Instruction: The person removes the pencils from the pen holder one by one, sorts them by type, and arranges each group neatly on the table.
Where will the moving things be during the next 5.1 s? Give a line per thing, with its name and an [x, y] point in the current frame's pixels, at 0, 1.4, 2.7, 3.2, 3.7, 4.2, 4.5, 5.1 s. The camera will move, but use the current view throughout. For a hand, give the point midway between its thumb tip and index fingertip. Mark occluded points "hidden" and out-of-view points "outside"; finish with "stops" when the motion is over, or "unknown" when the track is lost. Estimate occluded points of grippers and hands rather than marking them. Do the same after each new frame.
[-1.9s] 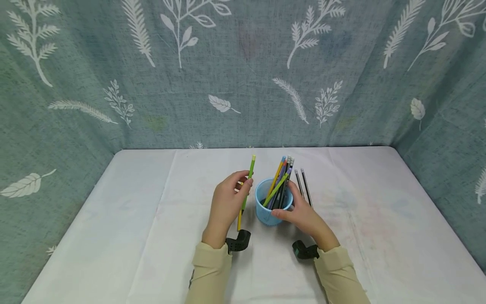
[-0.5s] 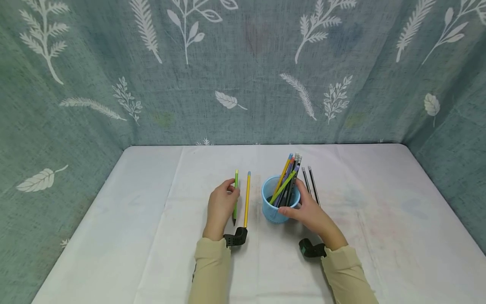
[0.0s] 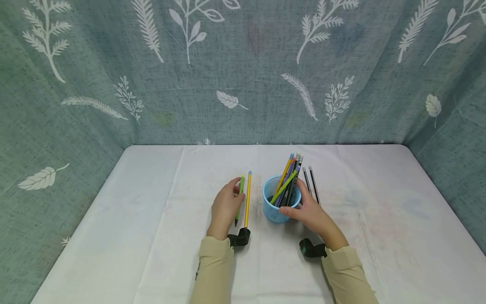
green pencil: [239, 201] [245, 189] stops
left hand: [234, 185] [239, 179] [269, 188] [268, 190] stops

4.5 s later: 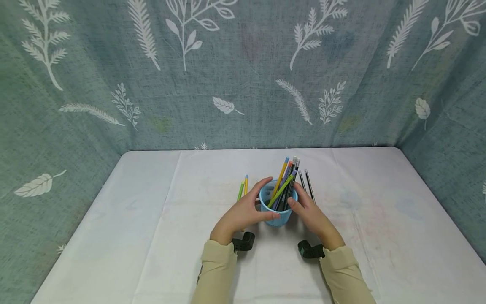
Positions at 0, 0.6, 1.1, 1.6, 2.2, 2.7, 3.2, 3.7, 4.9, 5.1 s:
black and silver striped pencil: hidden hidden hidden [310, 183] [318, 180] [316, 184] [326, 185] [332, 179] [367, 182] [360, 183]
right hand: [278, 187] [279, 190] [280, 189] [279, 190] [279, 189] [281, 189] [286, 192] [293, 182] [334, 171] [324, 173]

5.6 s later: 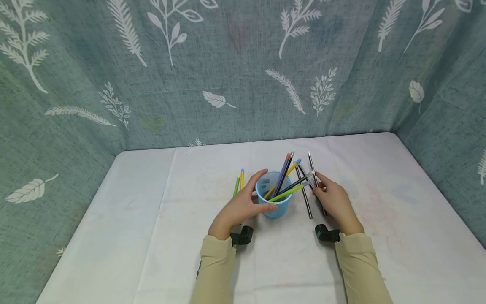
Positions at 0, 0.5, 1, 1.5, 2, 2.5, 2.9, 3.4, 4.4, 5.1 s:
black and silver striped pencil: [317, 183] [315, 183] [316, 187] [315, 190] [315, 190] [308, 172] stops
right hand: [306, 179] [304, 180] [307, 183] [304, 186] [303, 188] [306, 182] [307, 175] [283, 180] [278, 182] [276, 182]

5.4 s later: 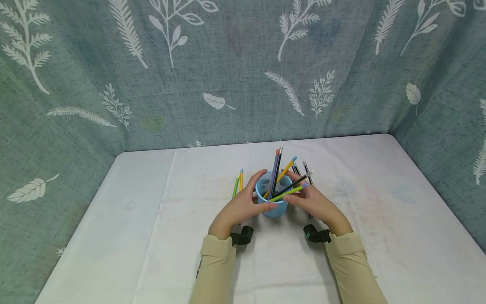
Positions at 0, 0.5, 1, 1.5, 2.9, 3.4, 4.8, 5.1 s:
lime pencil with purple eraser: [289, 193] [289, 193] [289, 193] [289, 193] [290, 192] [288, 191] [257, 176] [249, 173]
left hand: [261, 186] [260, 176] [265, 176] [276, 183] [284, 192] [283, 192] [252, 167] [241, 163]

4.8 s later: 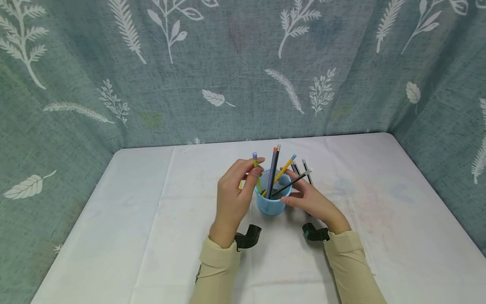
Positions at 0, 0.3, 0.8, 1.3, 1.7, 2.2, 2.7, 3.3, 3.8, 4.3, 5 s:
lime pencil with purple eraser: [258, 175] [249, 172] [240, 169] [242, 169] [244, 170] [245, 176] [249, 183] [251, 190] [250, 193] [251, 197] [251, 199]
left hand: [252, 165] [241, 161] [233, 158] [235, 157] [234, 157] [235, 161] [241, 167] [243, 172] [242, 175] [246, 186] [246, 190]

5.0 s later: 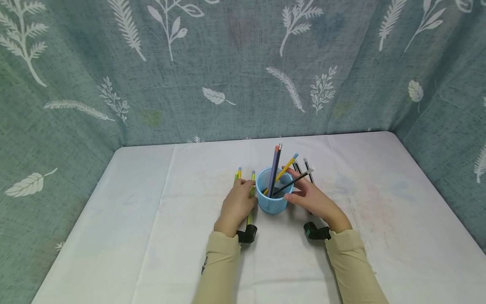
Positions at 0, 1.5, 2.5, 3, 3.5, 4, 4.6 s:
lime pencil with purple eraser: [251, 198] [254, 176] stops
black and silver striped pencil: [293, 182] [292, 171] [324, 160] [337, 160] [335, 168] [328, 169] [321, 173]
left hand: [247, 189] [269, 183] [272, 182] [271, 182] [272, 182] [272, 182] [274, 178]
right hand: [275, 180] [281, 173] [315, 157] [327, 154] [329, 159] [320, 167] [313, 174]

